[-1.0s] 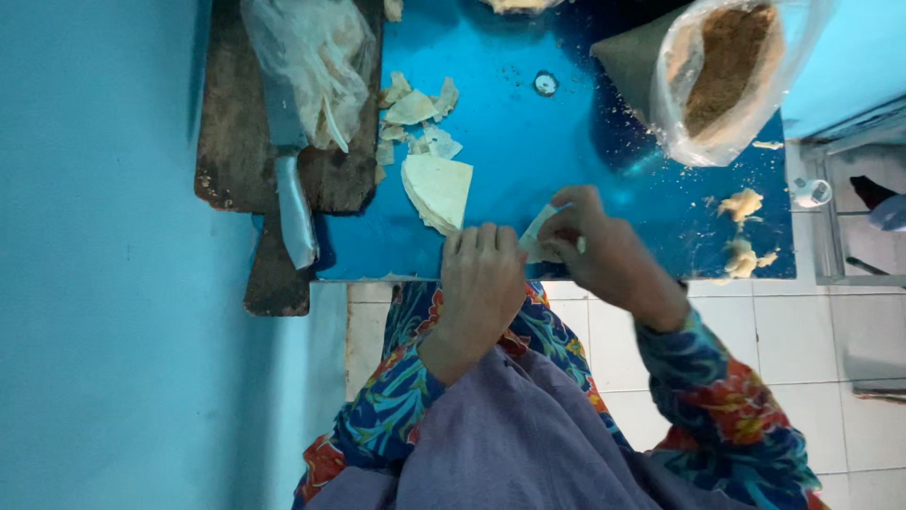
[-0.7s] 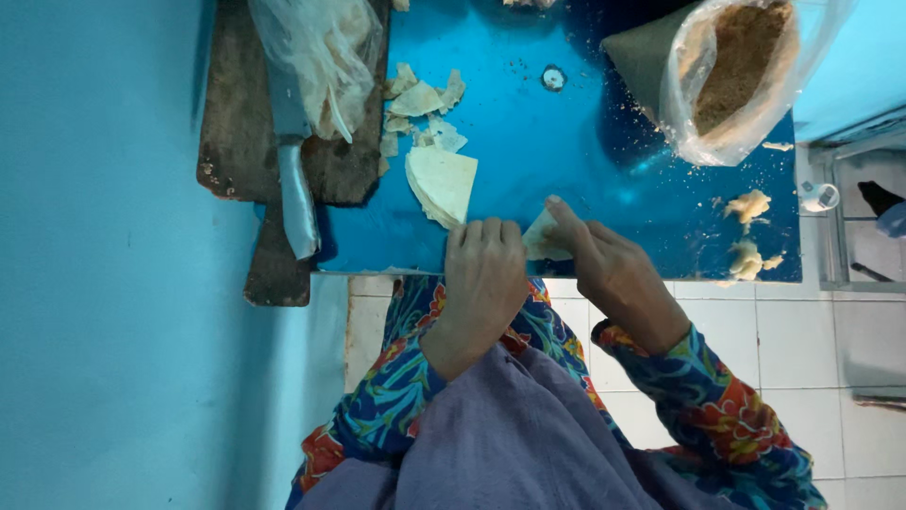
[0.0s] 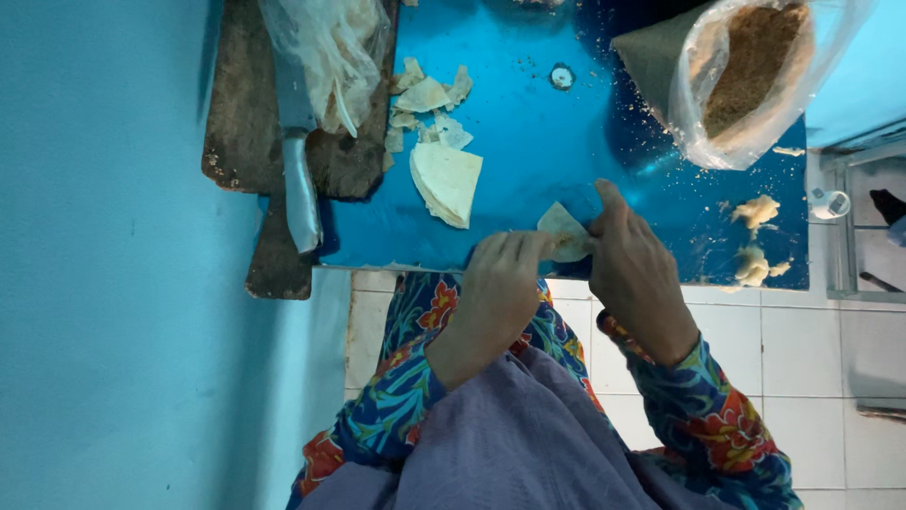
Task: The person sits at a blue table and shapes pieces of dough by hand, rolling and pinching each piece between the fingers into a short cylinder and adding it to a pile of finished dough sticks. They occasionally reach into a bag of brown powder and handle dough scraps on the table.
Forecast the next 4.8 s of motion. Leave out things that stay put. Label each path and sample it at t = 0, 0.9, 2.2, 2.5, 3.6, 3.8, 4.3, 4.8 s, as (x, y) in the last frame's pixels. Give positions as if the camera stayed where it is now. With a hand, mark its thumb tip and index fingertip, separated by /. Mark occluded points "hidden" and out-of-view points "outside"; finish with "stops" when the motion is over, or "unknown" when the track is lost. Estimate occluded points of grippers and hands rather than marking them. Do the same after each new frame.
thin dough wrapper rolled into a stick: (563, 237) (560, 235) (554, 225) (555, 226) (560, 227) (556, 222) (556, 223) (567, 199)
left hand: (534, 259)/(544, 239) (536, 263)/(545, 246) (543, 248)/(550, 233) (541, 251)/(546, 240) (531, 236)/(544, 217) (528, 242)/(541, 223) (559, 239)/(547, 191) (448, 189)/(443, 154)
right hand: (593, 245)/(602, 191) (600, 253)/(588, 191) (566, 241)/(572, 173) (570, 252)/(570, 211) (570, 233)/(575, 175) (568, 244)/(568, 200) (583, 248)/(574, 195) (578, 209)/(596, 146)

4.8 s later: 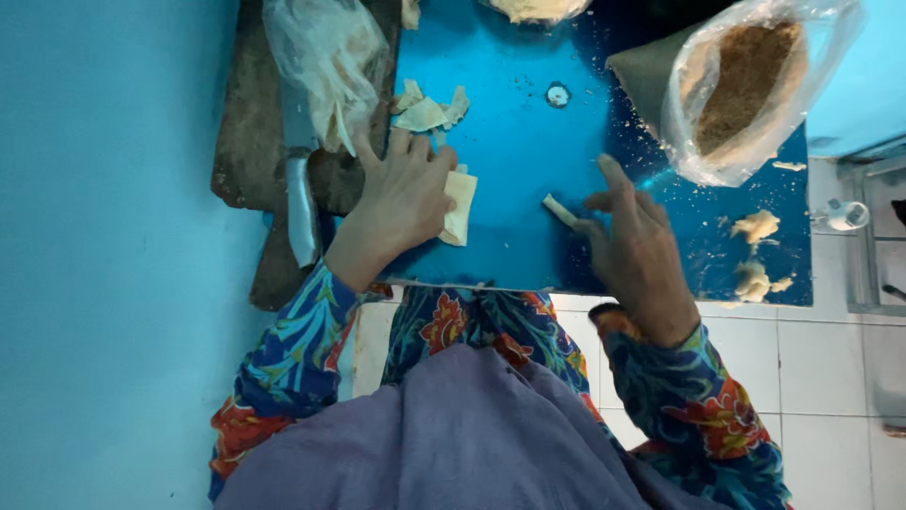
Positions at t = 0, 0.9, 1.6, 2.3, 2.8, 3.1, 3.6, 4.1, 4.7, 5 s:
thin dough wrapper rolled into a stick: (565, 214) hidden (538, 180) (606, 231) (623, 219) (637, 210) stops
stack of wedge-shaped dough wrappers: (453, 204) (471, 208) (638, 256) (713, 214) (570, 221) (520, 220) (520, 227) (541, 220) (481, 207) (472, 212)
left hand: (452, 202)/(447, 168) (452, 187)/(450, 179) (536, 178)/(528, 174) (605, 229)/(591, 220) (515, 207)/(540, 199) (499, 214)/(499, 212) (522, 228)/(508, 203) (538, 244)/(528, 206) (453, 221)/(485, 207) (438, 229)/(444, 210)
right hand: (580, 222)/(596, 161) (478, 222)/(506, 130) (659, 248)/(653, 204) (726, 222)/(750, 192) (581, 223)/(631, 157) (527, 241)/(558, 180) (553, 227)/(575, 166) (559, 240)/(603, 154) (603, 265)/(608, 208) (530, 248)/(535, 187)

